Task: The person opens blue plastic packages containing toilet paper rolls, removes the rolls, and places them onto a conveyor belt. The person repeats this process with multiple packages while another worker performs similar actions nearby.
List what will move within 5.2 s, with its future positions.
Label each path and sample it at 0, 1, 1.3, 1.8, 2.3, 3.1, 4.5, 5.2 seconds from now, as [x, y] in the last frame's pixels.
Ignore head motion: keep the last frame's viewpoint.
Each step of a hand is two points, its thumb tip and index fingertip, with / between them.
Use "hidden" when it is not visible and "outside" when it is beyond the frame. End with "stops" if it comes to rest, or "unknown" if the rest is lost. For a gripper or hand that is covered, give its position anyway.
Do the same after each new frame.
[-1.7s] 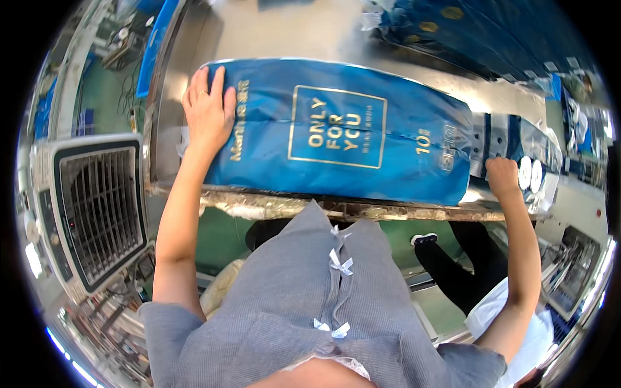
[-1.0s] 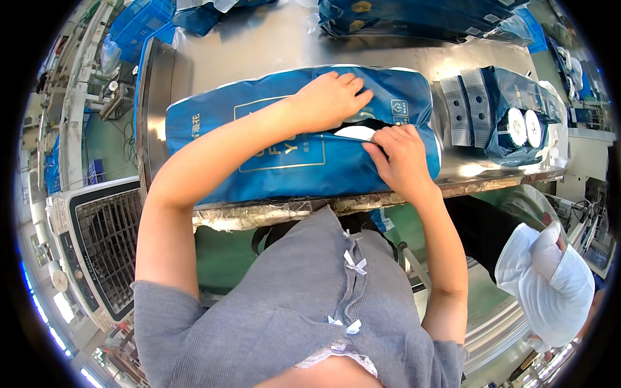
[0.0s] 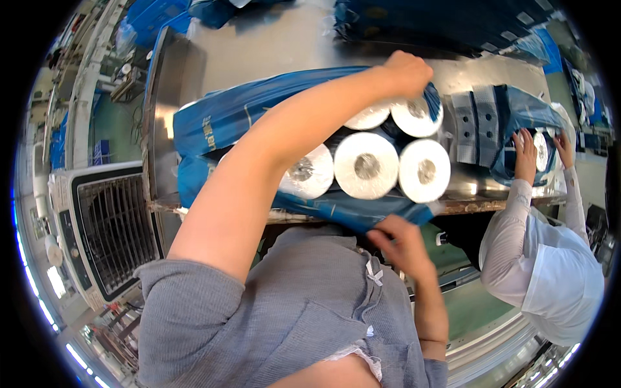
blue plastic toilet paper package: [306, 145] [271, 145] [273, 141] [284, 138] [303, 136] [308, 145] [305, 140] [330, 120]
wrapped toilet paper roll: [417, 112] [417, 112] [417, 112] [417, 112] [417, 112] [417, 112] [417, 112] [374, 124]
wrapped toilet paper roll: [424, 171] [424, 171] [424, 171] [424, 171] [424, 171] [424, 171] [424, 171] [380, 197]
left hand: [412, 85]/[415, 83] [195, 102]/[196, 94] [201, 71]/[205, 60] [205, 86]/[202, 77] [211, 91]/[217, 89] [221, 98]/[219, 97] [361, 77]/[344, 71] [332, 64]/[322, 65]
right hand: [373, 231]/[380, 233] [196, 194]/[204, 192] [195, 233]/[201, 229] [201, 225]/[206, 221] [263, 79]/[253, 73] [352, 68]/[361, 60] [411, 110]/[414, 99] [355, 167]/[355, 163]

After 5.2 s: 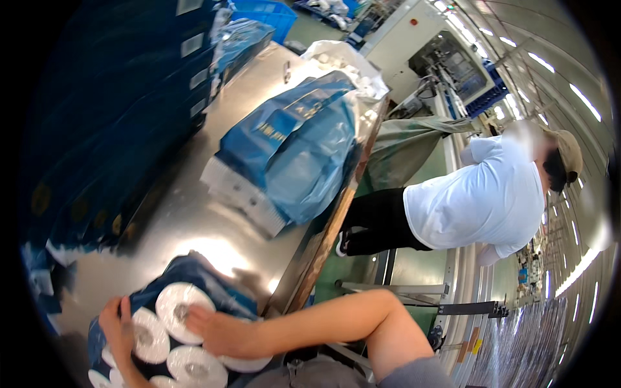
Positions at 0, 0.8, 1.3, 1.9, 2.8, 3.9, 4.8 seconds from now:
wrapped toilet paper roll: [184, 312] [176, 310] [176, 305] [187, 304] [199, 337] [485, 363] [484, 340]
wrapped toilet paper roll: [244, 359] [240, 350] [232, 346] [240, 347] outside [472, 380] [473, 359]
wrapped toilet paper roll: [147, 335] [147, 335] [135, 340] [138, 332] [115, 342] [500, 343] [480, 324]
wrapped toilet paper roll: [197, 369] [197, 369] [189, 376] [190, 367] [164, 382] [475, 373] [466, 353]
left hand: [122, 300]/[120, 304] [115, 292]/[116, 301] [179, 365]/[155, 344] [191, 360]/[173, 342] [156, 365]/[139, 343] [473, 365]/[487, 355] [464, 348]/[476, 336]
right hand: [214, 347]/[212, 341] [229, 344]/[210, 334] [232, 338]/[210, 330] [229, 337]/[224, 331] [249, 381]/[240, 372] [483, 363]/[478, 372] [489, 344]/[490, 347]

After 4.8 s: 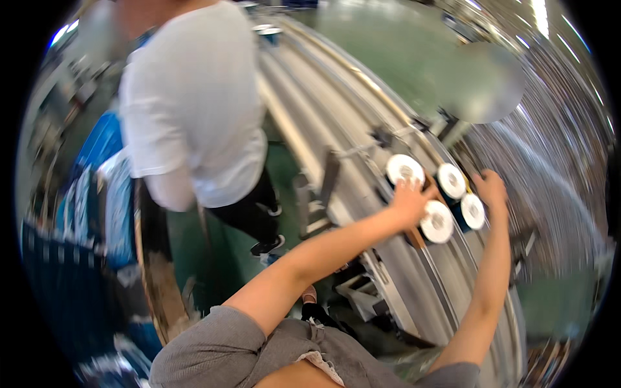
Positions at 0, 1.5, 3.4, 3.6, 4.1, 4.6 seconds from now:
wrapped toilet paper roll: [133, 386] [133, 386] [145, 378] [137, 377] [135, 354] [142, 360]
wrapped toilet paper roll: outside outside outside outside [132, 369] [127, 374]
left hand: [425, 216]/[431, 186] outside/[156, 381] outside/[154, 387] outside [134, 368]/[126, 353] [148, 379]/[136, 367]
right hand: [476, 176]/[485, 175] outside [153, 378]/[149, 383] [135, 375]/[128, 373] [135, 340]/[126, 336] [161, 387]/[146, 371]

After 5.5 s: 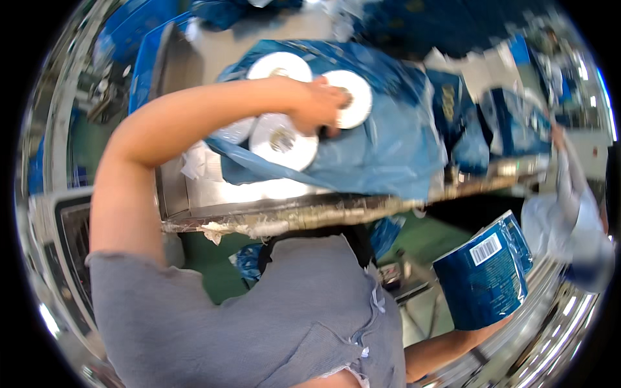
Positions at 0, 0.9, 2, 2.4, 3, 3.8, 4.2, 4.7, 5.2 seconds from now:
blue plastic toilet paper package: [330, 126] [330, 126] [330, 126] [330, 126] [330, 126] [330, 126] [321, 107] [200, 11] [410, 53]
wrapped toilet paper roll: [480, 279] outside outside hidden hidden hidden hidden hidden hidden
wrapped toilet paper roll: [512, 247] outside outside hidden hidden hidden hidden hidden hidden
wrapped toilet paper roll: [343, 99] [477, 368] [490, 372] hidden hidden hidden hidden hidden hidden
wrapped toilet paper roll: [282, 142] [438, 386] [474, 381] hidden hidden hidden hidden hidden hidden
wrapped toilet paper roll: [279, 73] [279, 73] [279, 73] [279, 73] [279, 73] [321, 89] [383, 109] [451, 215] [442, 239]
wrapped toilet paper roll: [231, 129] [231, 129] [231, 129] [231, 129] [231, 129] [283, 142] [353, 137] [475, 257] [425, 252]
left hand: [302, 129]/[331, 137] [443, 369]/[455, 380] [436, 370]/[451, 371] [444, 291]/[459, 279] [281, 136]/[277, 117] [286, 170]/[269, 112] [271, 169]/[272, 141] [154, 9]/[156, 4] [304, 99]/[298, 72]
right hand: [502, 276]/[503, 262] outside outside/[477, 385] outside outside [293, 134]/[299, 114] [393, 134]/[402, 115] [478, 243]/[476, 231] [428, 263]/[438, 254]

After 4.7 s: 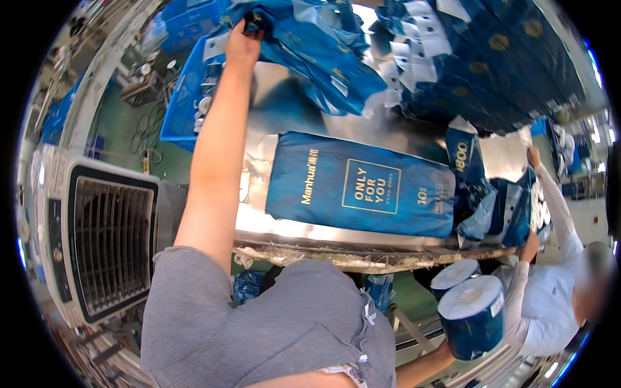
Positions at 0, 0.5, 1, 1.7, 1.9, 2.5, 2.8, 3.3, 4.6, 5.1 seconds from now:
blue plastic toilet paper package: [310, 53] [250, 64] stops
wrapped toilet paper roll: [456, 278] [448, 300] outside outside outside hidden hidden hidden hidden hidden
wrapped toilet paper roll: [472, 312] [429, 302] outside outside outside hidden hidden hidden hidden hidden
left hand: [247, 20]/[248, 15] [355, 156]/[358, 132] [368, 185]/[372, 165] [350, 175]/[355, 156] [344, 179]/[345, 157] [349, 202]/[347, 178] [357, 208]/[355, 184] [365, 226]/[370, 201] unknown
right hand: [474, 302]/[474, 293] [430, 315]/[439, 309] outside outside outside outside outside outside [561, 132]/[566, 133] [586, 112]/[580, 118]

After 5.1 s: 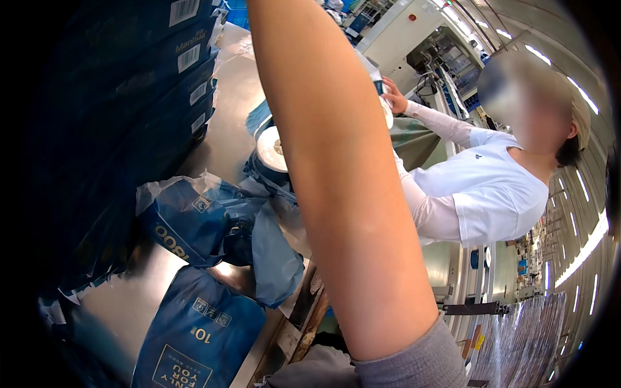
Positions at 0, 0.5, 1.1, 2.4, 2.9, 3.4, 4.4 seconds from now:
blue plastic toilet paper package: hidden [44, 108] hidden hidden outside [208, 376] outside
right hand: outside outside [295, 202]/[276, 183] outside [187, 383]/[189, 376] [254, 307]/[245, 290] [238, 321]/[228, 292]

